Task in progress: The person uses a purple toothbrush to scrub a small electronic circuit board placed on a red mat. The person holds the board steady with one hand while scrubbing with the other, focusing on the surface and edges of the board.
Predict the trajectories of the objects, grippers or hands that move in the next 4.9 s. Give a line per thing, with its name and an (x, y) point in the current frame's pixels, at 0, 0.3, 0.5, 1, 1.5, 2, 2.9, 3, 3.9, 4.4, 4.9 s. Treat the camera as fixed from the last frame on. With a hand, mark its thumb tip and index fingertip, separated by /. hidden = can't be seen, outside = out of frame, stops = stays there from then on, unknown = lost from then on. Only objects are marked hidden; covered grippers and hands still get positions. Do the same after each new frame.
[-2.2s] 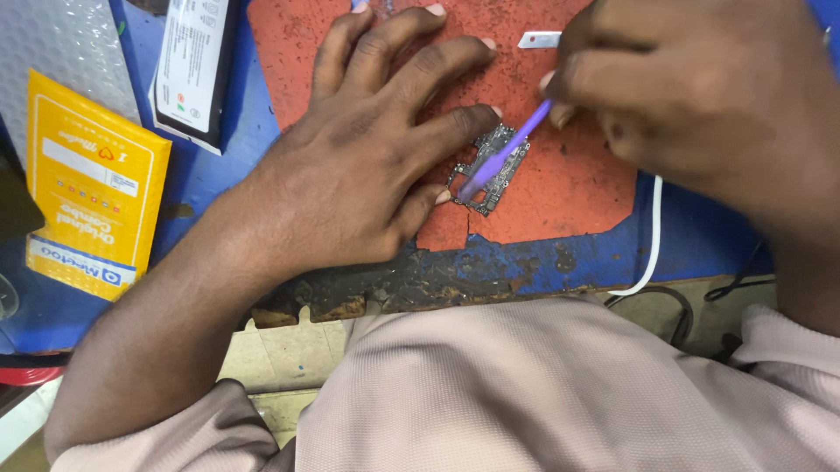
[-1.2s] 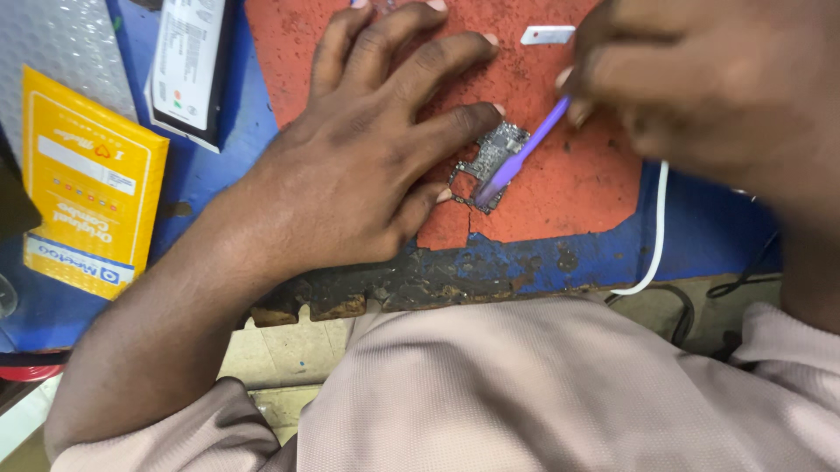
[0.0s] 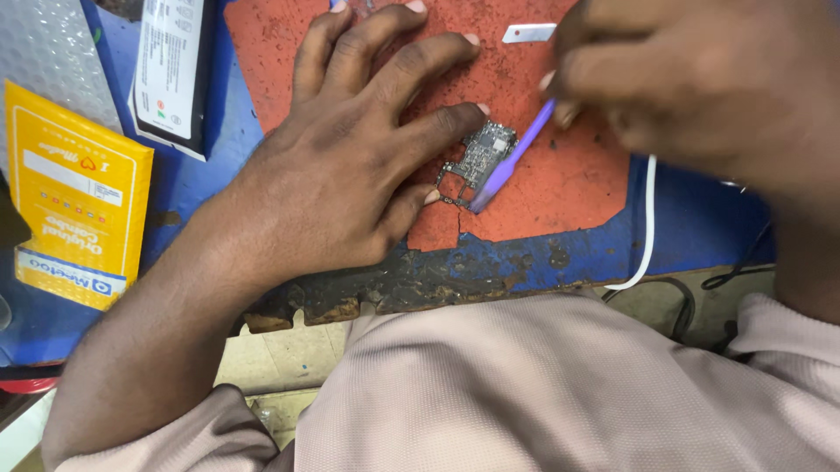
purple toothbrush: (532, 134) (527, 139) (551, 108) (521, 128) (540, 86) (514, 119) (516, 133) (535, 106) (532, 149) (564, 107) (517, 135)
right hand: (613, 71)/(593, 82) (586, 92)/(578, 90) (583, 95)/(566, 89) (620, 74)/(586, 89) (584, 79)/(550, 72) (580, 72)/(562, 79) (595, 95)/(558, 84) (591, 90)/(556, 80) (610, 80)/(571, 84) (610, 63)/(582, 74) (616, 70)/(578, 79)

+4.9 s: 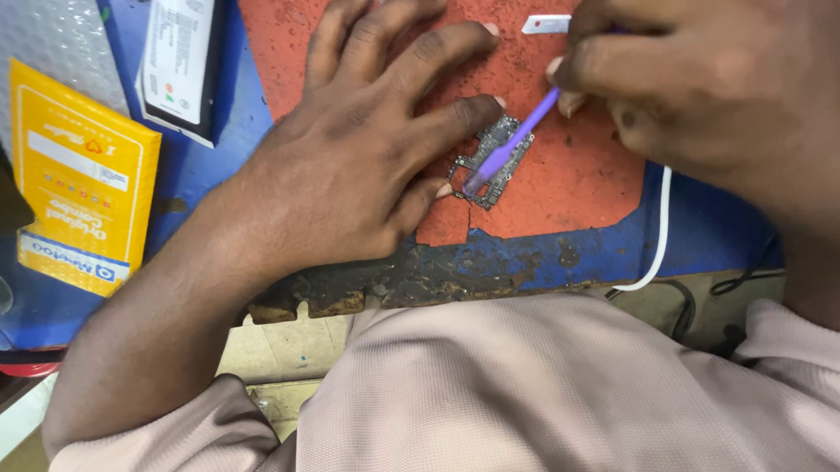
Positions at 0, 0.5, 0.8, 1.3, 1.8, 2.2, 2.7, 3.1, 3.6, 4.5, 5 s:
purple toothbrush: (532, 122) (562, 72) (559, 78) (526, 115) (547, 85) (528, 113) (554, 76) (534, 93) (548, 83) (553, 88) (527, 126)
right hand: (639, 54)/(600, 63) (623, 61)/(579, 56) (622, 48)/(589, 54) (609, 51)/(586, 66) (613, 70)/(594, 79) (623, 71)/(606, 67) (626, 30)/(613, 42) (620, 42)/(609, 53) (630, 47)/(616, 53) (626, 63)/(580, 56) (607, 73)/(595, 72)

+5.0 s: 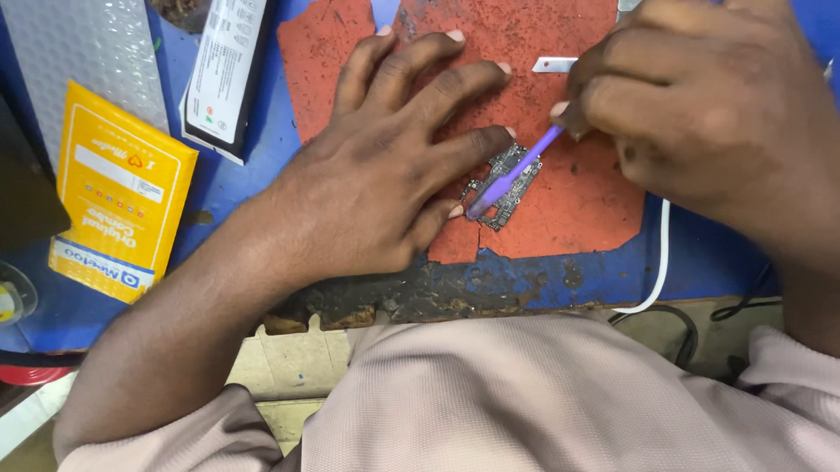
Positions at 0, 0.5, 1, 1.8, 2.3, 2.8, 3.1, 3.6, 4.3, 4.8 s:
purple toothbrush: (534, 152) (567, 117) (630, 202) (632, 318) (631, 265) (539, 181) (532, 178) (571, 128) (532, 147) (560, 106)
left hand: (449, 213)/(504, 143) (449, 213)/(505, 143) (507, 251)/(563, 204) (549, 319)/(608, 295) (516, 309)/(565, 271) (450, 226)/(499, 167) (445, 215)/(496, 150) (444, 208)/(497, 143) (446, 211)/(498, 144) (443, 203)/(500, 139)
right hand: (606, 108)/(595, 107) (633, 109)/(603, 113) (675, 169)/(663, 182) (701, 312)/(682, 312) (676, 256)/(656, 257) (604, 146)/(588, 151) (616, 137)/(593, 143) (629, 92)/(598, 87) (616, 107)/(589, 105) (616, 112)/(592, 108)

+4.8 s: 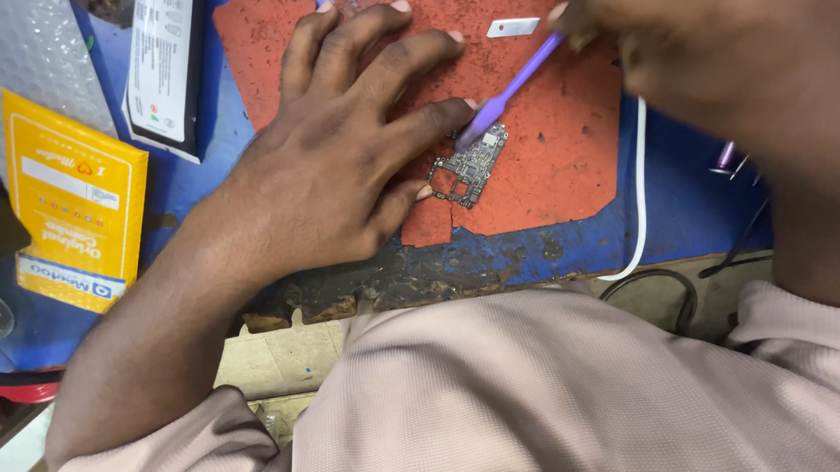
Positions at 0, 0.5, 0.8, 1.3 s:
purple toothbrush: (524, 76) (505, 106) stops
right hand: (583, 77)/(557, 75) (583, 70)/(545, 70) (576, 78)/(544, 70) (600, 47)/(571, 55)

